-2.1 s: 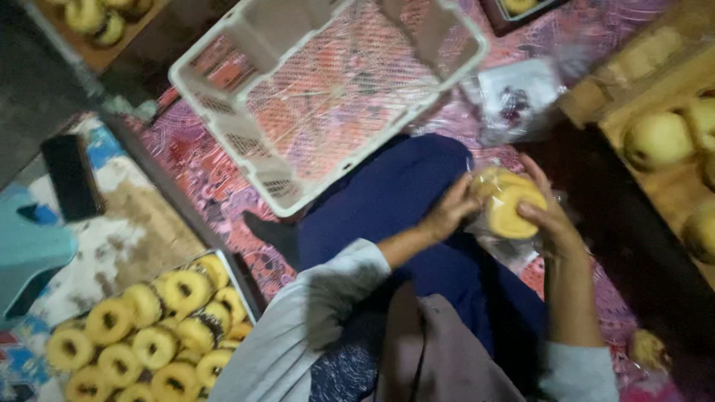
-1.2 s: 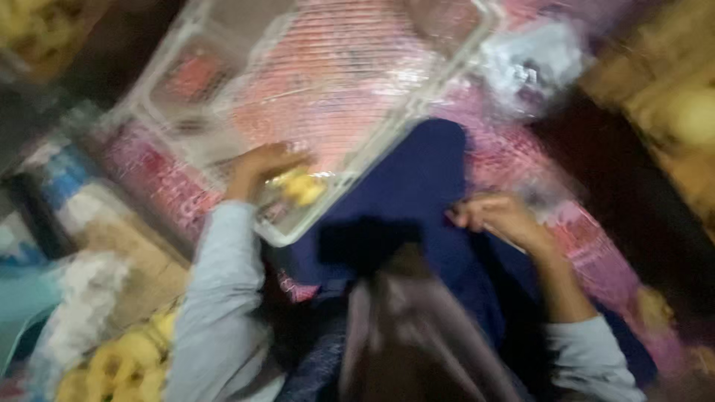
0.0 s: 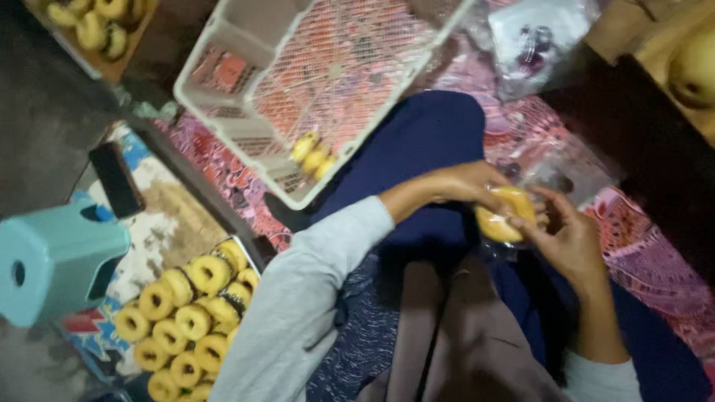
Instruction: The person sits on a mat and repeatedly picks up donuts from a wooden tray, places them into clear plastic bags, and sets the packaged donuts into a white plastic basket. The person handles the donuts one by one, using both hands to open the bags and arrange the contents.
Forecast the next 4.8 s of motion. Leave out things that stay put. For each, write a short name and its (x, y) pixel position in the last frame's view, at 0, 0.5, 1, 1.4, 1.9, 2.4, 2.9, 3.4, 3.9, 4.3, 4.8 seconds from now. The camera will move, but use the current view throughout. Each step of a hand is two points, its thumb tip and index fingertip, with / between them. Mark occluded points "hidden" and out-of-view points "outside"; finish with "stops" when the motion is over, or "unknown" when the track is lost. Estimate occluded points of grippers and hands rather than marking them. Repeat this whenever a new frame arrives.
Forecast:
bagged donut with printed label: (505, 213) (272, 120) (295, 98) (347, 160) (305, 126) (304, 119) stops
clear plastic bag: hidden hidden hidden hidden hidden hidden (550, 172) (559, 172) (561, 167) (570, 155) (570, 188)
stack of clear printed bags: (562, 179) (562, 179) (562, 179) (562, 179) (565, 170) (567, 168) (575, 174) (589, 187) stops
left hand: (505, 211)/(516, 200) (284, 133)/(274, 117) (294, 105)/(291, 87) (340, 175)/(350, 123) (287, 154)/(292, 131) (493, 125)/(501, 110) (538, 159)/(544, 155) (549, 167)/(556, 159) (557, 170)/(566, 162) (578, 178)/(577, 163) (573, 169)/(582, 158)
right hand: (529, 219)/(539, 195) (574, 220)/(578, 219) (481, 180)/(487, 156) (362, 175)/(365, 140) (539, 172)/(557, 169) (579, 166)/(628, 167) (576, 174)/(605, 172) (570, 177)/(590, 175) (578, 171)/(588, 170) (590, 157)/(600, 156) (602, 180)/(607, 171)

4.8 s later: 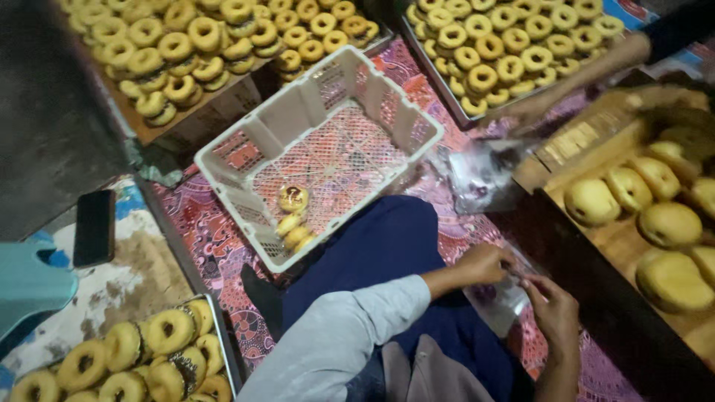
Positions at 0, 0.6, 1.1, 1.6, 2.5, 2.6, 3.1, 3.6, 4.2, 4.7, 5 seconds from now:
round filled donut: (670, 224) (670, 224) (670, 224) (670, 224) (624, 256) (563, 250) (527, 238) (466, 243) (435, 267) (424, 262) (449, 226)
clear plastic bag: (505, 288) (539, 276) (564, 263) (574, 241) (531, 201) (527, 222) (522, 238) (483, 234) (441, 252) (435, 252) (462, 221)
left hand: (506, 273)/(512, 266) (518, 263)/(520, 257) (540, 287)/(545, 253) (540, 217)/(544, 209) (506, 181)/(523, 183) (510, 188)/(533, 191) (531, 287)/(533, 258) (451, 244)/(455, 240) (431, 250)/(435, 248) (412, 232)/(422, 237) (406, 238)/(405, 244)
right hand: (526, 282)/(529, 276) (554, 281)/(561, 273) (545, 280)/(562, 256) (632, 274)/(680, 286) (617, 250)/(664, 244) (556, 261)/(594, 248) (518, 245)/(540, 232) (468, 252)/(472, 241) (461, 247)/(462, 232) (437, 268)/(433, 255) (463, 255)/(460, 259)

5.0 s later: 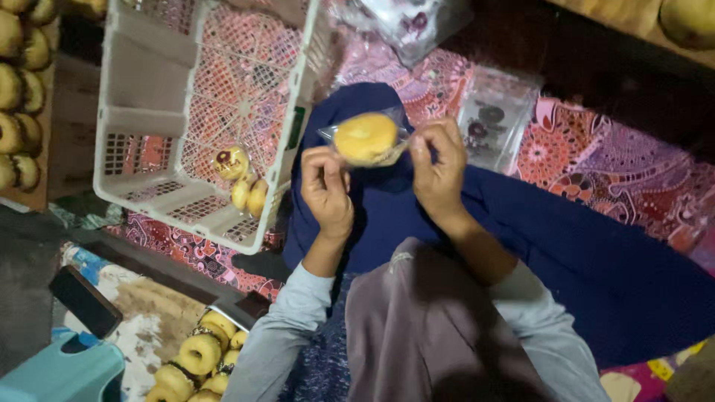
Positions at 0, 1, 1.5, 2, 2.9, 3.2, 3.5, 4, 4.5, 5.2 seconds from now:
round filled donut: (365, 137) (601, 159) stops
round filled donut: outside outside outside outside outside outside outside (332, 216) (338, 222) (372, 188)
clear plastic bag: (365, 137) (600, 162) stops
clear plastic bag: hidden (502, 116) (522, 117) (560, 110) outside outside outside (340, 199) (347, 206) (373, 184)
left hand: (337, 162)/(341, 169) (479, 113)/(485, 101) (488, 111)/(491, 103) (501, 84)/(505, 75) outside outside (519, 82)/(518, 56) (353, 153)/(358, 149) (352, 174)/(357, 167) (340, 176)/(348, 181)
right hand: (413, 144)/(413, 150) (520, 116)/(529, 103) (514, 116)/(527, 91) (541, 106)/(548, 85) outside (498, 26)/outside (503, 33)/outside (392, 161)/(390, 151) (425, 141)/(428, 121) (407, 163)/(399, 166)

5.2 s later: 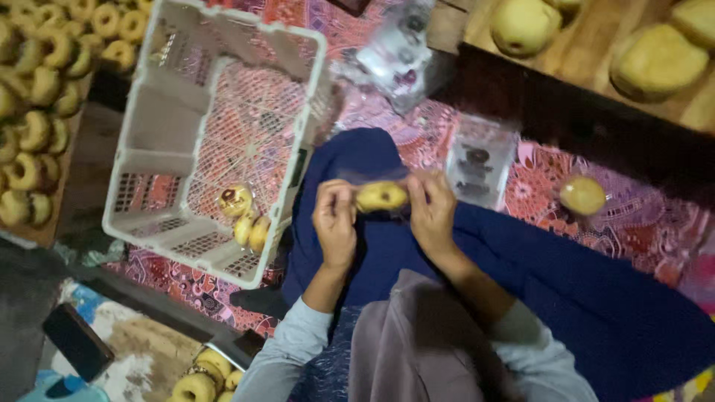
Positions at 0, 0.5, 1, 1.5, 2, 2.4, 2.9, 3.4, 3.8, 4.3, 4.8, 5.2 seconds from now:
round filled donut: (381, 197) (496, 187) (616, 223) stops
clear plastic bag: (381, 194) (494, 187) (616, 224) stops
clear plastic bag: hidden hidden (487, 172) (477, 167) (484, 157) (570, 143) (497, 140) (508, 153) (490, 135) (484, 148) (497, 111) (461, 56)
stack of clear printed bags: (480, 163) (480, 163) (480, 163) (481, 170) (470, 171) (472, 133) (484, 157) (494, 134) stops
left hand: (350, 194)/(357, 199) (467, 171)/(464, 160) (476, 153)/(478, 150) (479, 163)/(467, 159) (464, 139)/(468, 144) (451, 104)/(457, 109) (472, 120)/(476, 100) (492, 130)/(496, 125) (484, 128)/(484, 125) (458, 109)/(456, 102) (497, 96)/(494, 67) (429, 27)/(441, 24)
right hand: (412, 183)/(405, 186) (496, 176)/(498, 165) (518, 152)/(537, 139) (490, 166)/(500, 165) (474, 173)/(485, 167) (569, 148)/(571, 142) (495, 146)/(507, 146) (497, 150)/(514, 155) (514, 128)/(538, 121) (494, 137)/(500, 124) (490, 149)/(500, 116) outside

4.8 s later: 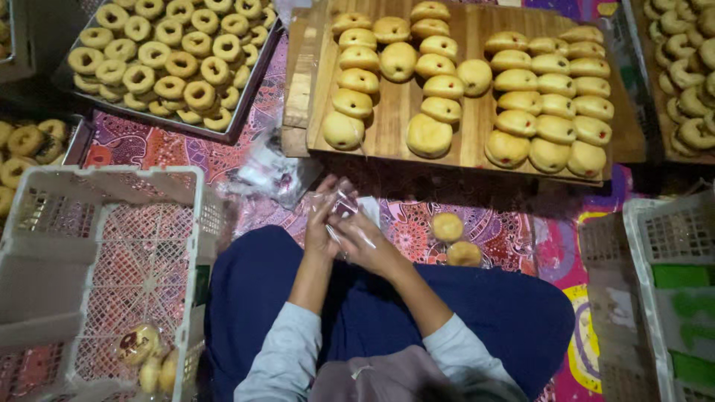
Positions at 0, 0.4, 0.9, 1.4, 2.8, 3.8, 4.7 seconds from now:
round filled donut: (549, 155) (549, 155) (549, 155) (534, 153) (275, 313) (284, 308) (426, 266)
clear plastic bag: (338, 212) (305, 184) (309, 186) (335, 180) (264, 309) (280, 304) (426, 265)
left hand: (336, 203)/(327, 186) (278, 173)/(286, 170) (284, 174)/(299, 169) (306, 172)/(328, 168) (255, 280)/(262, 272) (252, 291)/(264, 289) (352, 239)/(348, 226)
right hand: (344, 239)/(340, 215) (362, 132)/(386, 118) (475, 120)/(524, 112) (533, 132)/(575, 132) (280, 289)/(280, 284) (295, 279)/(286, 278) (428, 238)/(430, 231)

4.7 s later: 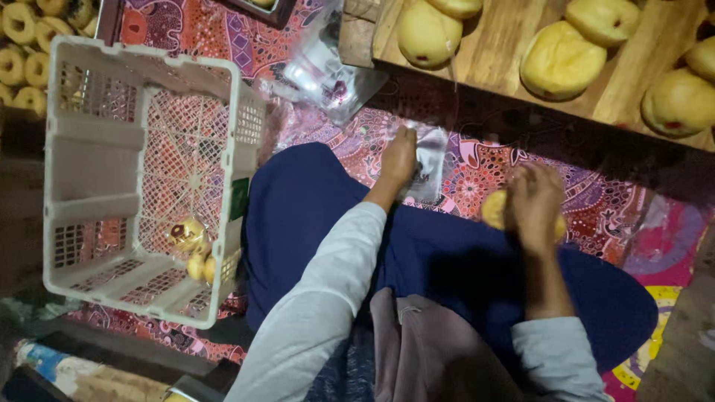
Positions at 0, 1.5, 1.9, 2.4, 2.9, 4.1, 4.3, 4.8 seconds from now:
clear plastic bag: (422, 162) (406, 187) (413, 180) (415, 164) (431, 189) (488, 167) (540, 178) (565, 149)
left hand: (414, 152)/(413, 135) (403, 157)/(405, 156) (401, 155)/(397, 156) (390, 147)/(391, 146) (410, 154)/(406, 145) (471, 149)/(471, 130) (517, 188)/(527, 176) (564, 126)/(555, 72)
right hand: (514, 175)/(519, 166) (420, 168)/(409, 164) (429, 172)/(428, 167) (431, 164)/(431, 155) (433, 174)/(433, 164) (523, 199)/(526, 185) (532, 182)/(546, 144) (534, 177)/(587, 138)

